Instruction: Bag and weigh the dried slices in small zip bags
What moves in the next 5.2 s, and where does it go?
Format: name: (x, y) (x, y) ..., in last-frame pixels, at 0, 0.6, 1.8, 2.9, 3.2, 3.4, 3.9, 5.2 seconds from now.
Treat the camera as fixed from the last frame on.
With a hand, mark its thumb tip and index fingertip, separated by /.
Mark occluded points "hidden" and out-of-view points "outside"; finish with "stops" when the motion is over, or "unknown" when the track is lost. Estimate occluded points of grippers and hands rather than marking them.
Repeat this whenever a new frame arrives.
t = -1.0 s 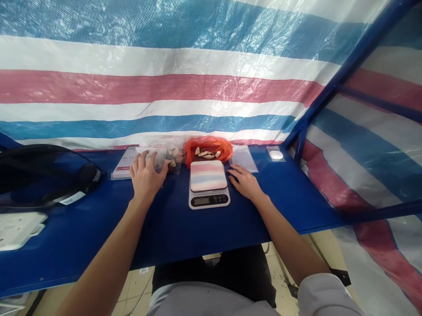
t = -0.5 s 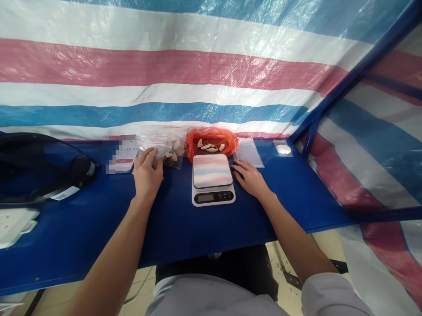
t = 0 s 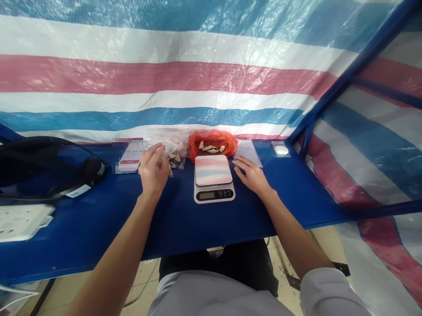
small clear zip bag with dried slices: (159, 158) (207, 165) (210, 168) (210, 169) (210, 168) (211, 169) (211, 167) (206, 156)
left hand: (164, 155)/(166, 146) (201, 161)/(207, 154) (214, 150)/(213, 158) (208, 153)/(204, 158) (211, 152)/(210, 154) (206, 154)/(206, 155) (201, 156)/(203, 153) (204, 159)/(199, 153)
right hand: (236, 167)/(231, 162) (207, 149)/(205, 146) (214, 155)/(211, 151) (218, 153)/(216, 153) (216, 155)/(214, 152) (218, 155)/(216, 153) (219, 154)/(217, 153) (208, 139)/(206, 139)

